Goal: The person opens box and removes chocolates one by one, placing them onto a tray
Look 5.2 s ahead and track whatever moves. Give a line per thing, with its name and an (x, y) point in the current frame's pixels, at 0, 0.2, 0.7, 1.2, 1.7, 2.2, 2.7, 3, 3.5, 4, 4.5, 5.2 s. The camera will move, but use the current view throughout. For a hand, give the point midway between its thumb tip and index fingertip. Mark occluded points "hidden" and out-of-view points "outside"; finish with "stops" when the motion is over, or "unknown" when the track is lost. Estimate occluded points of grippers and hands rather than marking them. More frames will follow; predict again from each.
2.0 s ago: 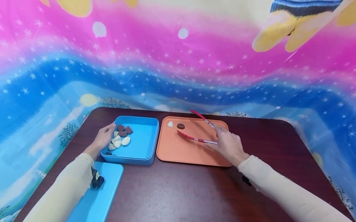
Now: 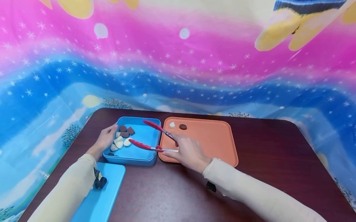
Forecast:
red-tipped metal tongs: (159, 139) (156, 143) (146, 146) (147, 143) (146, 143) (150, 143) (171, 137) (180, 139) (201, 140) (207, 138) (208, 137) (212, 135)
white oval chocolate: (127, 142) (127, 142) (127, 142) (129, 140) (126, 138) (128, 136) (148, 124) (158, 125) (182, 125) (190, 128) (190, 127) (189, 120)
right hand: (167, 145) (162, 148) (154, 150) (154, 148) (153, 148) (159, 149) (181, 143) (190, 146) (209, 147) (216, 146) (216, 143) (222, 141)

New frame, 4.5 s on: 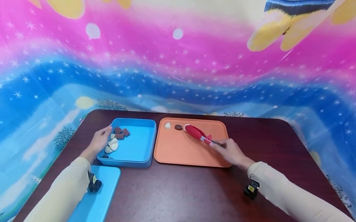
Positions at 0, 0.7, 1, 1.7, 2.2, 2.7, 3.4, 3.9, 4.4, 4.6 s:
red-tipped metal tongs: (204, 138) (207, 135) (208, 134) (204, 131) (205, 137) (208, 136) (211, 132) (195, 133) (179, 136) (176, 136)
white oval chocolate: (186, 128) (184, 121) (187, 122) (186, 120) (185, 128) stops
right hand: (212, 143) (217, 141) (217, 141) (210, 135) (214, 142) (219, 147) (219, 140) (202, 138) (187, 142) (185, 146)

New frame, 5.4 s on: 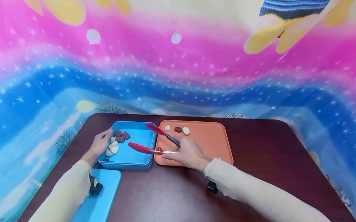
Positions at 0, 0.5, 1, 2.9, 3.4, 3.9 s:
red-tipped metal tongs: (159, 144) (152, 145) (147, 145) (143, 139) stops
right hand: (168, 150) (163, 155) (155, 151) (150, 144) stops

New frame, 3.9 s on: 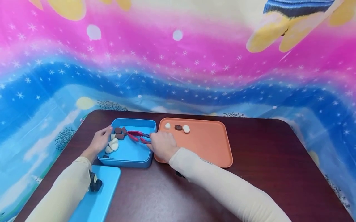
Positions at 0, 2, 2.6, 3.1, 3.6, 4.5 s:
red-tipped metal tongs: (142, 137) (140, 135) (145, 137) (152, 141) (163, 141) (184, 146)
brown rectangular chocolate: (124, 131) (126, 129) (123, 128) (129, 130) (139, 129) (160, 132)
right hand: (151, 144) (148, 140) (152, 142) (162, 148) (172, 149) (195, 154)

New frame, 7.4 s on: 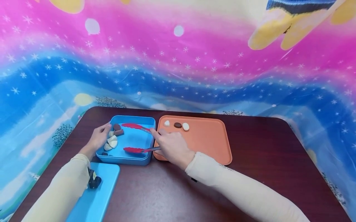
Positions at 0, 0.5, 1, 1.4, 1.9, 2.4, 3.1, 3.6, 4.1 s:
red-tipped metal tongs: (145, 139) (131, 144) (131, 144) (131, 146) (133, 145) (143, 145) (166, 150) (187, 153) (202, 152)
white heart-shaped chocolate: (113, 144) (113, 144) (113, 144) (113, 144) (114, 142) (121, 139) (138, 137) (160, 138) (177, 136)
right hand: (152, 141) (141, 142) (139, 145) (140, 152) (144, 150) (153, 151) (174, 155) (195, 160) (211, 160)

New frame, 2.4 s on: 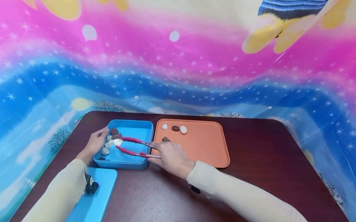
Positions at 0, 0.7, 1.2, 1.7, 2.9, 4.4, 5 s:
red-tipped metal tongs: (140, 148) (163, 153) (184, 155) (199, 155) (202, 154) (195, 149) (175, 147)
white heart-shaped chocolate: (118, 142) (136, 141) (158, 141) (174, 139) (179, 142) stops
right hand: (151, 155) (171, 158) (192, 162) (208, 163) (211, 161) (203, 156) (183, 152)

